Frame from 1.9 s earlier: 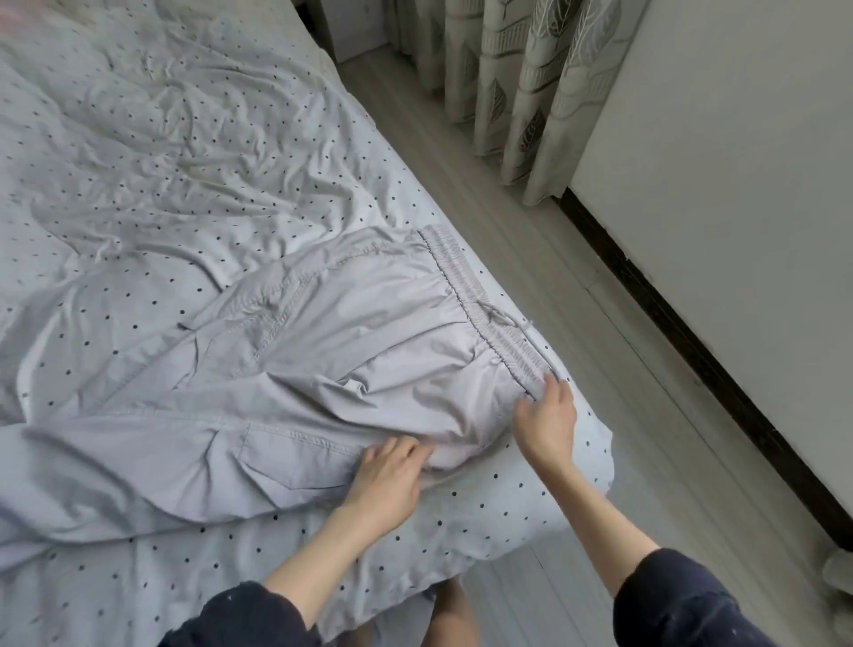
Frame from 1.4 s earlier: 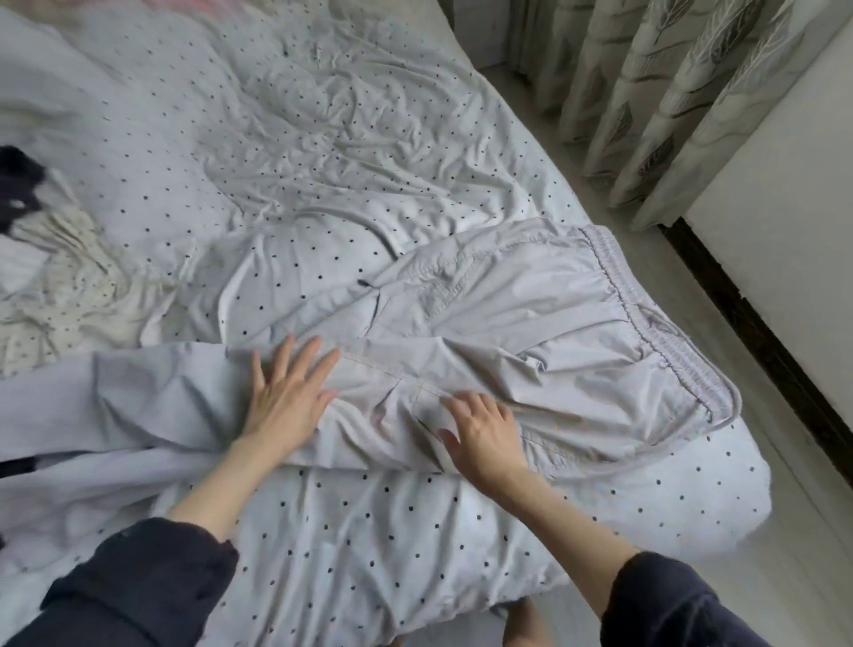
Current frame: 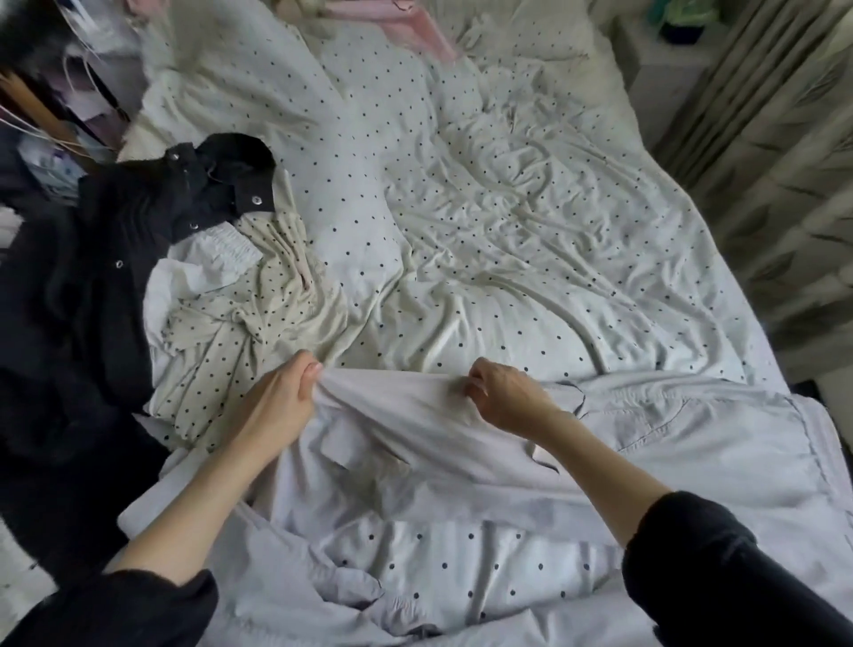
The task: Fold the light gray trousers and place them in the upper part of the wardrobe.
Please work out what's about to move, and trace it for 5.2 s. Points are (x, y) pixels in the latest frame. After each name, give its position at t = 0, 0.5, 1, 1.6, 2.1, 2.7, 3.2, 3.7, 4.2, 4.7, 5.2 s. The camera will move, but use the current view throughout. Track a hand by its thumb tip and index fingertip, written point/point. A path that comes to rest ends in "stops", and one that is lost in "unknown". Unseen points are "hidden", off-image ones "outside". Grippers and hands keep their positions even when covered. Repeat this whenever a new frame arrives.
light gray trousers: (533, 480) (487, 404) (425, 399) (401, 428) (389, 432) (326, 413) (412, 403) (471, 423) (506, 456) (581, 529) (549, 573)
left hand: (312, 360)/(309, 378) (325, 364)/(316, 357) (200, 412)/(181, 419) (156, 398)/(172, 390) (143, 391)/(139, 441) (7, 315)/(27, 312) (117, 403)/(86, 429) (162, 481)/(159, 463) outside/(369, 614) outside outside
right hand: (472, 381)/(472, 374) (440, 329)/(453, 329) (358, 322)/(379, 341) (310, 381)/(342, 380) (299, 368)/(302, 376) (242, 338)/(268, 342) (270, 414)/(275, 380) (325, 502)/(329, 460) outside outside (489, 630)/(507, 610)

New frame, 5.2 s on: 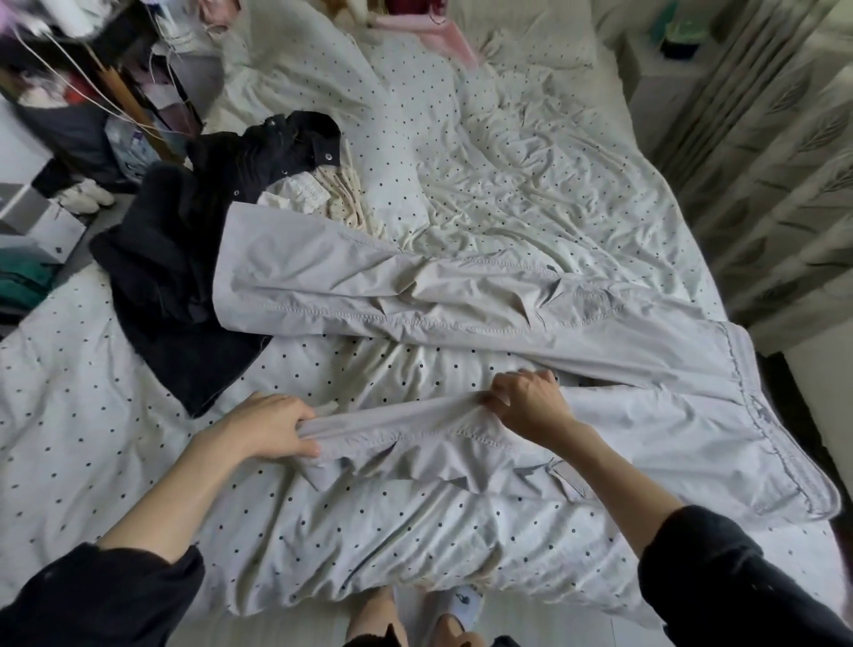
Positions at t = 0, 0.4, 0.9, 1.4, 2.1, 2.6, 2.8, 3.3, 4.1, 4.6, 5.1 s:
light gray trousers: (520, 347) (487, 332) (450, 330) (445, 344) (501, 373) (555, 384) (560, 384) (582, 335) (572, 326) (534, 320) (510, 316)
left hand: (323, 446)/(295, 432) (263, 452)/(240, 440) (242, 356)/(245, 355) (291, 368)/(293, 360) (458, 475)/(469, 434) (541, 502)/(562, 467) (548, 515)/(569, 493) (585, 349)/(578, 355) (545, 278)/(543, 270) (452, 342)/(456, 297) (379, 364)/(383, 309)
right hand: (483, 390)/(495, 389) (477, 421)/(482, 414) (446, 359)/(444, 361) (409, 383)/(417, 374) (602, 490)/(599, 455) (712, 518)/(697, 472) (747, 522)/(719, 500) (790, 405)/(777, 402) (651, 289)/(654, 277) (581, 295)/(581, 285) (447, 338)/(436, 309)

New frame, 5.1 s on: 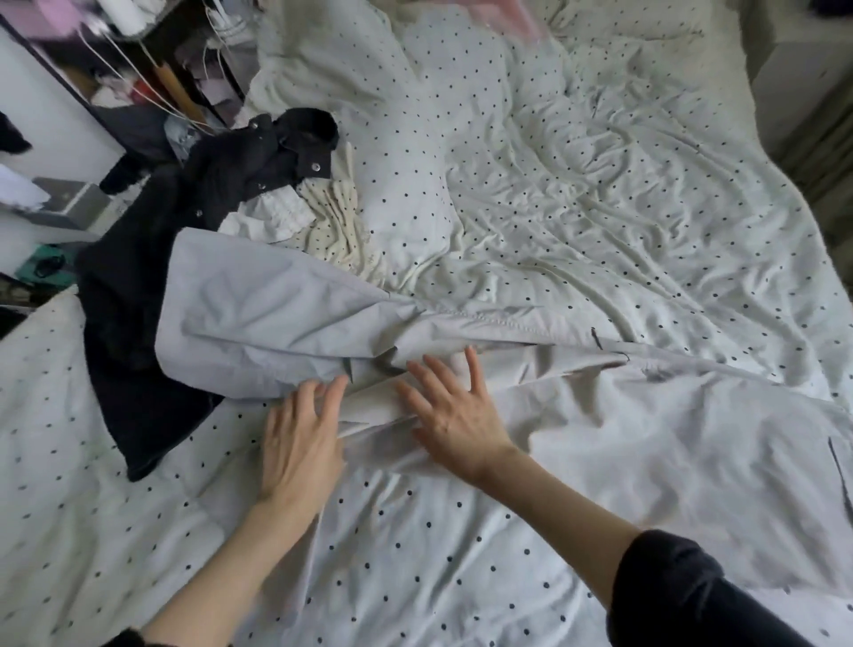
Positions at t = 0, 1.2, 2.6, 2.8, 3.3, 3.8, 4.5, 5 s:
light gray trousers: (520, 414) (369, 366) (366, 347) (358, 348) (398, 362) (513, 404) (497, 401) (660, 436)
left hand: (324, 466)/(334, 390) (213, 418)/(207, 383) (193, 325)/(182, 309) (182, 332)/(182, 320) (234, 292)/(254, 267) (372, 388)/(387, 380) (312, 357)/(316, 331) (521, 378)/(531, 336)
right hand: (426, 434)/(414, 390) (277, 341)/(288, 335) (243, 352)/(248, 303) (233, 350)/(248, 296) (342, 315)/(352, 296) (393, 343)/(402, 325) (393, 398)/(410, 372) (571, 377)/(556, 365)

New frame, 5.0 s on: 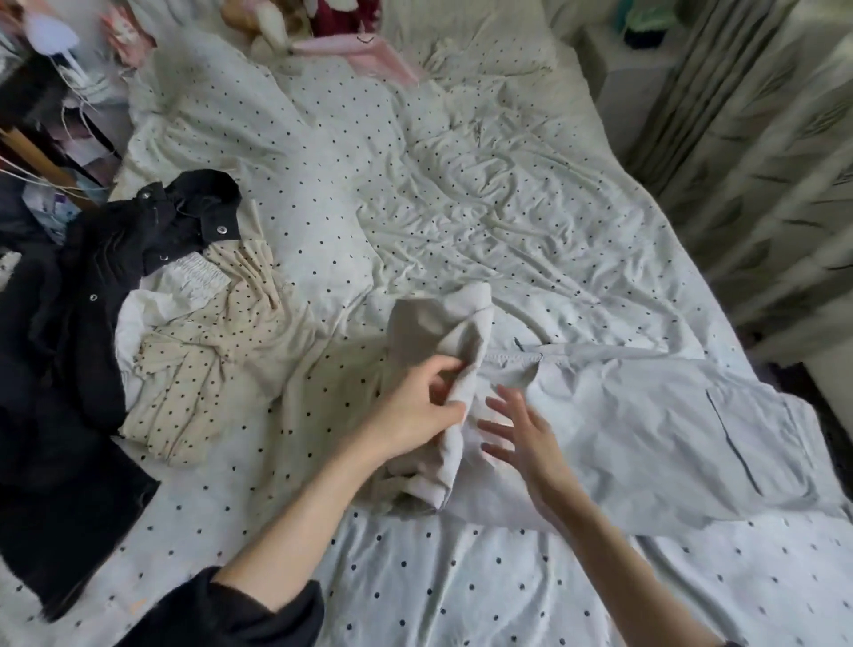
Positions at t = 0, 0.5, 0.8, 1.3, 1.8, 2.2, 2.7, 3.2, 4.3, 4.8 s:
light gray trousers: (586, 427) (599, 435) (592, 435) (674, 419) (684, 432) (679, 428) (524, 391) (596, 407) (573, 417) (730, 447)
left hand: (464, 403)/(465, 362) (379, 408)/(392, 393) (395, 413)/(387, 399) (567, 396)/(564, 366) (570, 428)/(540, 408) (602, 428)/(581, 388) (473, 363)/(459, 316) (652, 406)/(647, 378) (523, 381)/(521, 381) (651, 364)/(637, 364)
right hand: (506, 390)/(492, 382) (494, 438)/(482, 407) (473, 458)/(478, 411) (619, 404)/(601, 395) (660, 448)/(653, 422) (635, 441)/(638, 405) (483, 405)/(489, 358) (675, 391)/(649, 429) (623, 405)/(622, 406) (843, 455)/outside

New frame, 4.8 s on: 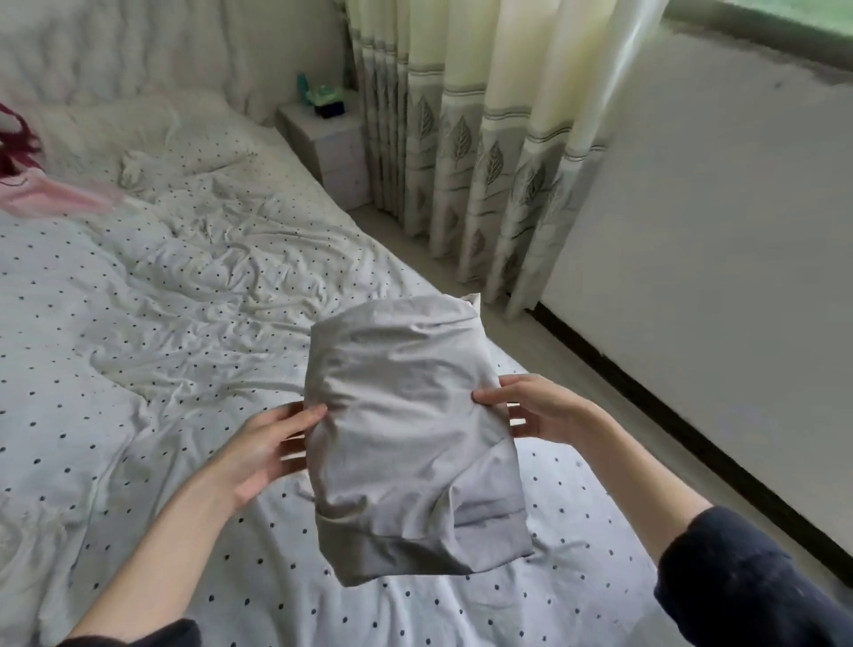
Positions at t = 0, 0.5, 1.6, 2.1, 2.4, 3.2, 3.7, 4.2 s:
light gray trousers: (411, 434) outside hidden hidden hidden hidden hidden hidden
left hand: (325, 411)/(335, 407) (852, 635)/(838, 615) unknown
right hand: (470, 400)/(480, 393) outside unknown

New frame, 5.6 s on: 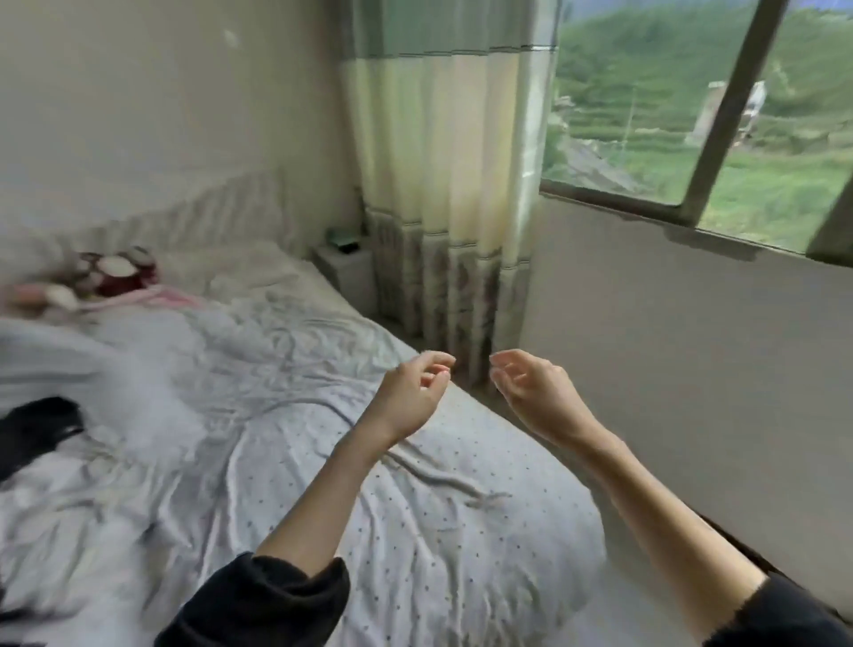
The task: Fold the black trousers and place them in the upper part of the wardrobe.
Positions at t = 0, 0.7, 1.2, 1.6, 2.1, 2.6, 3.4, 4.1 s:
black trousers with metal snaps: (33, 430) (33, 430) (33, 430) outside outside outside outside (3, 391)
left hand: (445, 370)/(455, 361) outside outside outside outside (6, 540)/outside (64, 511)/(66, 493) outside
right hand: (492, 369)/(485, 361) outside outside outside outside (16, 459)/(39, 471) (71, 478)/(68, 475) (112, 323)/(117, 325)

